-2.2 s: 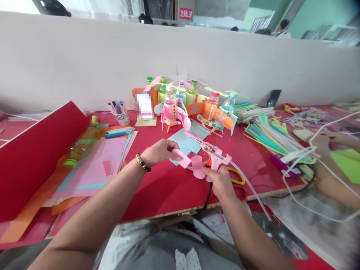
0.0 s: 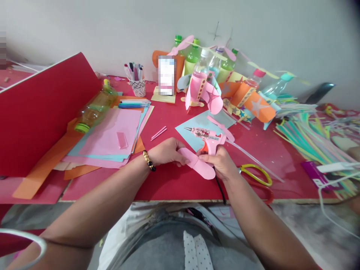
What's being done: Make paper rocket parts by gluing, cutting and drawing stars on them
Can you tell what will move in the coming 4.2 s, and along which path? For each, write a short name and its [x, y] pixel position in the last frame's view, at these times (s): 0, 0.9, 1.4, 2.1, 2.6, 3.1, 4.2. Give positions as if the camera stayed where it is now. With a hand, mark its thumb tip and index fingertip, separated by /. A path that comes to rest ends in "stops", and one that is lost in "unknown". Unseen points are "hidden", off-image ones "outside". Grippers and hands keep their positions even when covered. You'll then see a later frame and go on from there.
pink hot glue gun: [210, 139] [206, 140] [206, 140] [218, 147] [214, 162] [215, 170] [214, 170]
rounded pink paper strip: [188, 157] [187, 157] [187, 157] [189, 162] [192, 165] [192, 166] [189, 164]
left hand: [190, 164]/[188, 161] [187, 163]/[186, 161] [190, 160]/[183, 158] [182, 157]/[178, 159] stops
right hand: [199, 156]/[200, 152] [196, 158]/[198, 152] [195, 158]/[198, 153] [206, 162]/[200, 160] [207, 170]/[204, 169] [211, 179]/[209, 169] [209, 181]/[206, 165]

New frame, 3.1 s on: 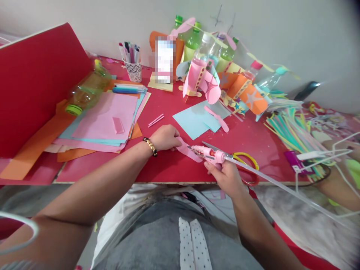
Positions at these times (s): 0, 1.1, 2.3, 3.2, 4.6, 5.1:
pink hot glue gun: [210, 154] [208, 155] [207, 158] [208, 157] [236, 142] [229, 139]
rounded pink paper strip: [188, 151] [186, 150] [185, 149] [185, 149] [193, 147] [194, 147]
left hand: [178, 143]/[173, 146] [178, 143]/[173, 145] [178, 144]/[174, 145] [178, 144]/[174, 145] [185, 141]/[177, 142] [187, 140]/[180, 142]
right hand: [206, 162]/[204, 155] [205, 164]/[202, 151] [203, 167]/[200, 154] [203, 166]/[201, 153] [235, 151]/[241, 159] [233, 146]/[238, 154]

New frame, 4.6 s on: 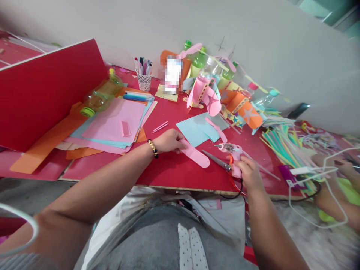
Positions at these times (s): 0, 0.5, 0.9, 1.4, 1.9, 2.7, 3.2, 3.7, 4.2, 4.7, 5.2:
pink hot glue gun: [234, 153] [228, 149] [225, 149] [221, 150] stops
left hand: [188, 148]/[180, 148] [189, 148]/[182, 149] [189, 148]/[181, 149] [193, 150]/[187, 152] [193, 151]/[187, 153] [191, 152]/[185, 154] [190, 150]/[188, 154] [188, 149]/[191, 152] [190, 147]/[188, 152] [186, 150]/[188, 154] [186, 151]/[188, 155]
right hand: [233, 162]/[239, 169] [231, 157]/[236, 164] [228, 155]/[233, 162] [215, 157]/[211, 156] [201, 156]/[197, 154] [199, 157]/[196, 160] [198, 156]/[198, 161] [197, 155]/[199, 162] [196, 156]/[197, 162] [201, 155]/[200, 159] [201, 154]/[200, 159]

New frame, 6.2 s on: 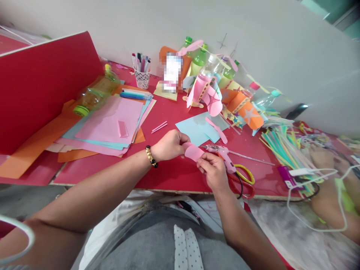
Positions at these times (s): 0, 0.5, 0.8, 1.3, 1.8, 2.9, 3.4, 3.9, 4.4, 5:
rounded pink paper strip: [193, 152] [193, 152] [194, 153] [194, 154] [197, 156] [197, 159] [195, 157] stops
left hand: [189, 150]/[189, 155] [192, 149]/[189, 155] [188, 151]/[189, 156] [189, 153]/[190, 155] [201, 156]/[196, 153] [205, 158]/[198, 152] [203, 158]/[196, 152] [204, 158]/[197, 154] [203, 158]/[199, 153] [201, 159]/[198, 152]
right hand: [199, 159]/[199, 165] [196, 159]/[198, 166] [202, 156]/[201, 161] [203, 154]/[201, 160] [201, 155]/[199, 157] stops

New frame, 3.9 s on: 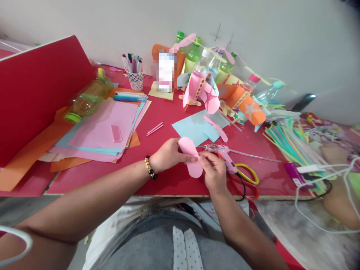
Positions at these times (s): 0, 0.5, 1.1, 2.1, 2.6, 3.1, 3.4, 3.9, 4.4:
left hand: [200, 161]/[193, 156] [199, 161]/[195, 155] [197, 161]/[194, 154] [193, 160]/[191, 154] [196, 161]/[193, 156] [197, 160]/[194, 158] [195, 158]/[195, 158] [197, 157]/[195, 158] [195, 142]/[189, 146]
right hand: [200, 157]/[196, 159] [198, 157]/[195, 158] [197, 157]/[194, 159] [208, 151]/[206, 164] [199, 157]/[197, 158] [199, 157]/[198, 160] stops

